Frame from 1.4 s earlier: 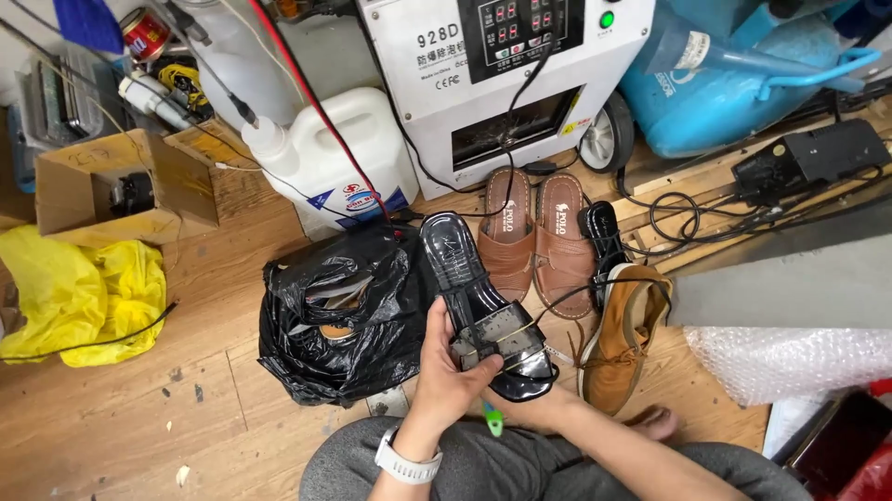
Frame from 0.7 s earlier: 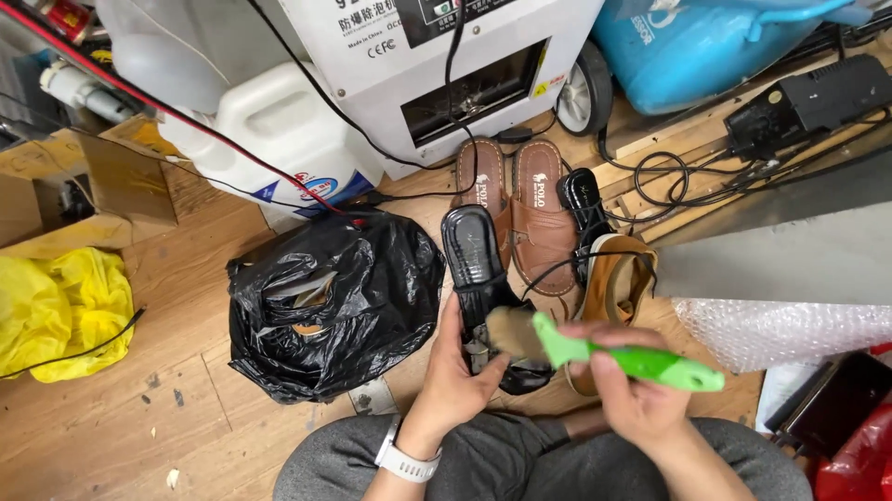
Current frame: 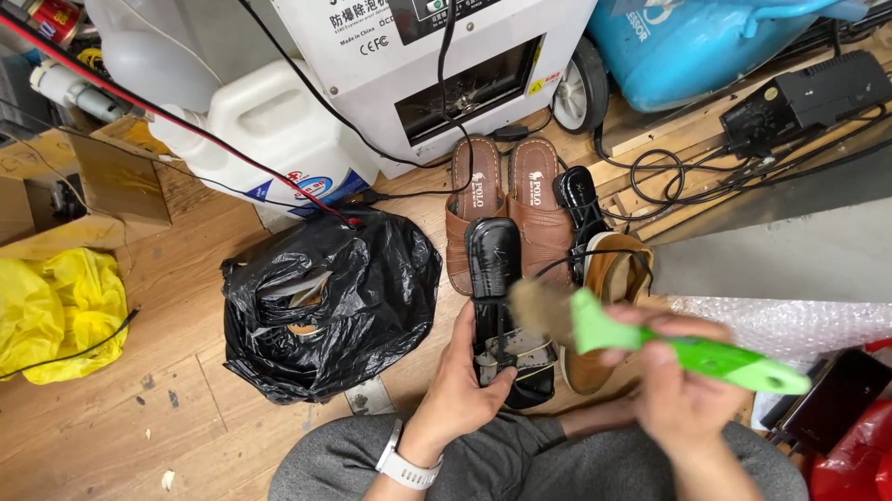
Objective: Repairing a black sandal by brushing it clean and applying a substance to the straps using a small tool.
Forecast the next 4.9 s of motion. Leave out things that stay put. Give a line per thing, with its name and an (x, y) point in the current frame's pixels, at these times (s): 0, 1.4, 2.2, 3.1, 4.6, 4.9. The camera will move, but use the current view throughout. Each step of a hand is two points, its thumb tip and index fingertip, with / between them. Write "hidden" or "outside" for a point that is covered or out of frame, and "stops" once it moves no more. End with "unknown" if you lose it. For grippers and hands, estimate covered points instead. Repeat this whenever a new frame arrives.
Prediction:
glossy black sandal with grey strap: (505, 312) (529, 350) (441, 323) (446, 321) (486, 329) (486, 332)
green-handled brush: (655, 342) (604, 356) (614, 326) hidden hidden hidden
dark red sandpaper strip: hidden hidden (491, 348) hidden (489, 336) (504, 315)
left hand: (514, 370)/(471, 300) (514, 398)/(498, 311) (433, 381)/(427, 295) (444, 376)/(421, 289) (475, 386)/(467, 300) (474, 387)/(468, 301)
right hand: (634, 346)/(636, 327) (600, 360)/(593, 347) (593, 344)/(579, 331) (490, 382)/(498, 391) (504, 331)/(500, 323) (517, 324)/(520, 317)

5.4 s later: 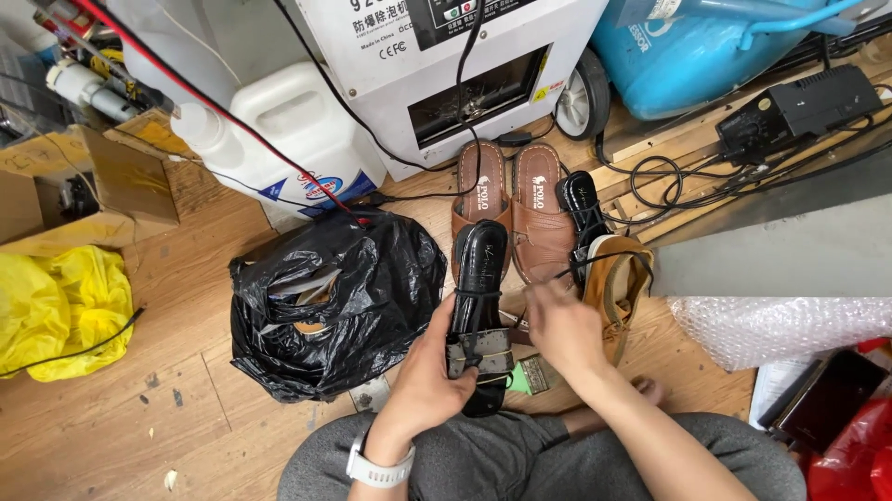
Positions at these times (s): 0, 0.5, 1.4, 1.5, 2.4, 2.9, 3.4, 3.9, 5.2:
glossy black sandal with grey strap: (479, 317) (500, 312) (512, 294) (507, 335) (472, 312) (449, 298) (488, 301) (491, 298) (517, 323)
green-handled brush: (523, 377) (523, 377) hidden hidden hidden (590, 399) (622, 328) (560, 398) (724, 291)
left hand: (474, 370)/(455, 290) (491, 372)/(473, 293) (496, 384)/(497, 299) (494, 388)/(495, 303) (471, 361)/(456, 287) (458, 349)/(426, 277) (495, 353)/(464, 283) (489, 365)/(466, 290) (504, 382)/(496, 303)
right hand: (538, 312)/(529, 323) (514, 301)/(504, 327) (518, 349)/(509, 301) (517, 360)/(506, 297) (526, 395)/(512, 398) (603, 428)/(615, 430) (575, 342)/(580, 320) (563, 407)/(553, 388) (663, 294)/(672, 285)

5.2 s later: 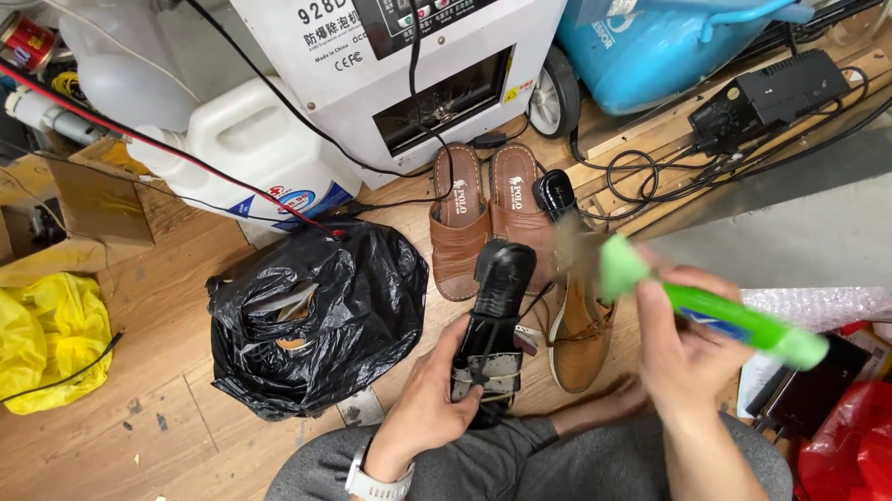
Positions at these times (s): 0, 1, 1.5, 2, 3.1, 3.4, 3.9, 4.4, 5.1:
glossy black sandal with grey strap: (492, 331) (428, 299) (462, 304) (455, 301) (455, 309) (453, 310) (450, 310) (447, 307) (394, 297)
green-handled brush: (683, 296) (476, 409) stops
left hand: (482, 393)/(470, 313) (451, 350)/(401, 286) (474, 358)/(432, 300) (480, 362)/(426, 298) (477, 353)/(429, 299) (477, 357)/(427, 300) (470, 349)/(424, 301) (466, 343)/(417, 300) (417, 335)/(352, 301)
right hand: (631, 297)/(638, 288) (487, 367)/(473, 352) (478, 354)/(478, 354) (488, 365)/(488, 362) (489, 372)/(485, 352) (491, 358)/(483, 343) (486, 361)/(485, 352) (522, 344)/(502, 338) (497, 321)/(496, 322)

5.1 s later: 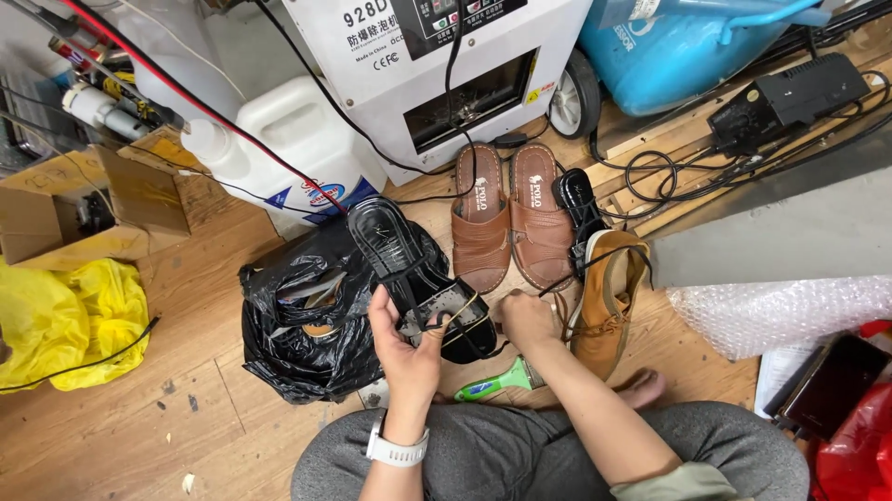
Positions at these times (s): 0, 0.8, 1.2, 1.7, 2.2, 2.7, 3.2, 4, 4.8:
glossy black sandal with grey strap: (420, 281) (435, 284) (431, 280) (443, 280) (453, 283) (458, 284) (466, 285) (476, 291) (482, 294)
metal tweezers: hidden hidden hidden (535, 306) (493, 320) (505, 317) (509, 321) (508, 302) (500, 299)
left hand: (441, 317)/(381, 284) (456, 315)/(399, 280) (456, 311)/(400, 278) (465, 312)/(410, 278) (469, 315)/(424, 282) (473, 318)/(428, 282) (478, 319)/(435, 282) (496, 325)/(449, 277) (491, 320)/(460, 279)
right hand: (513, 314)/(513, 315) (517, 332)/(514, 325) (516, 369)/(524, 371) (550, 320)/(537, 307) (511, 337)/(497, 313) (519, 333)/(514, 317) (523, 329)/(514, 324) (520, 320)/(516, 297) (546, 303)/(529, 302)

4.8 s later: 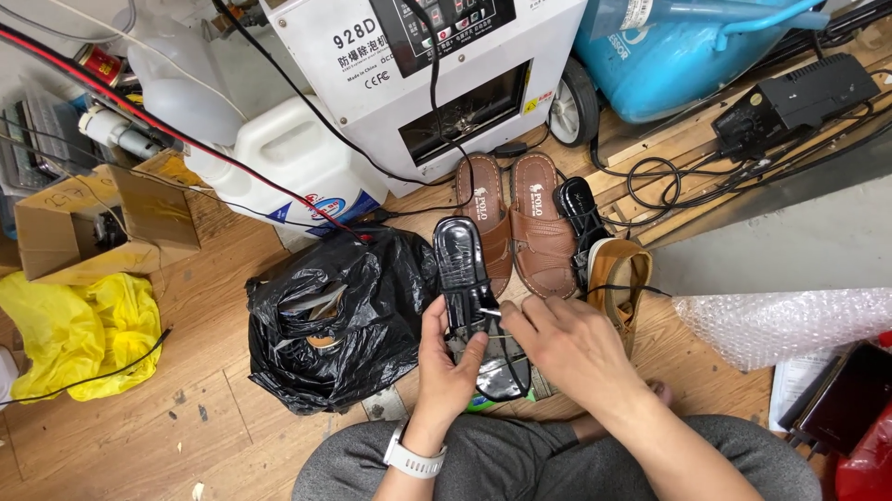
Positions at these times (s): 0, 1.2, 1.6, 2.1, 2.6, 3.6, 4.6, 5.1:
glossy black sandal with grey strap: (475, 308) (353, 298) (388, 299) (423, 299) (457, 303) (465, 306) (465, 306) (474, 309)
metal tweezers: (492, 313) (560, 283) (529, 355) (532, 329) (508, 337) (525, 307) (502, 328) (499, 327)
left hand: (484, 334)/(453, 293) (375, 321)/(324, 302) (403, 324)/(357, 299) (438, 328)/(393, 297) (467, 336)/(425, 302) (469, 336)/(433, 299) (475, 338)/(438, 299) (483, 333)/(453, 292)
right hand: (539, 317)/(520, 316) (546, 300)/(549, 288) (544, 360)/(532, 362) (547, 349)/(546, 351) (525, 350)/(534, 348) (545, 322)/(549, 333) (520, 338)/(521, 341) (517, 335)/(519, 343)

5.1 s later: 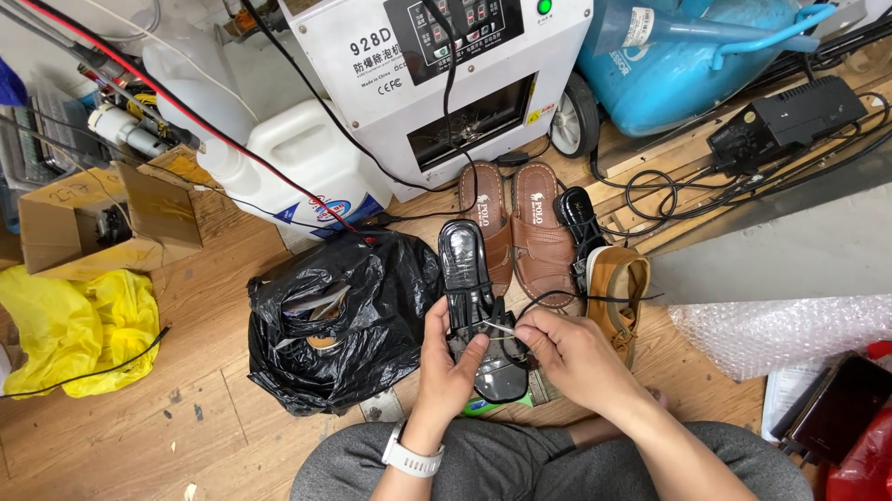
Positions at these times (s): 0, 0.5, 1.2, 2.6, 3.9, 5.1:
metal tweezers: (500, 328) (501, 364) (498, 366) (507, 338) (544, 290) (517, 351)
right hand: (518, 336)/(520, 345) (519, 364)/(523, 370) (529, 366)/(527, 375) (528, 346)/(530, 343) (600, 295)/(575, 299) (538, 356)/(545, 364)

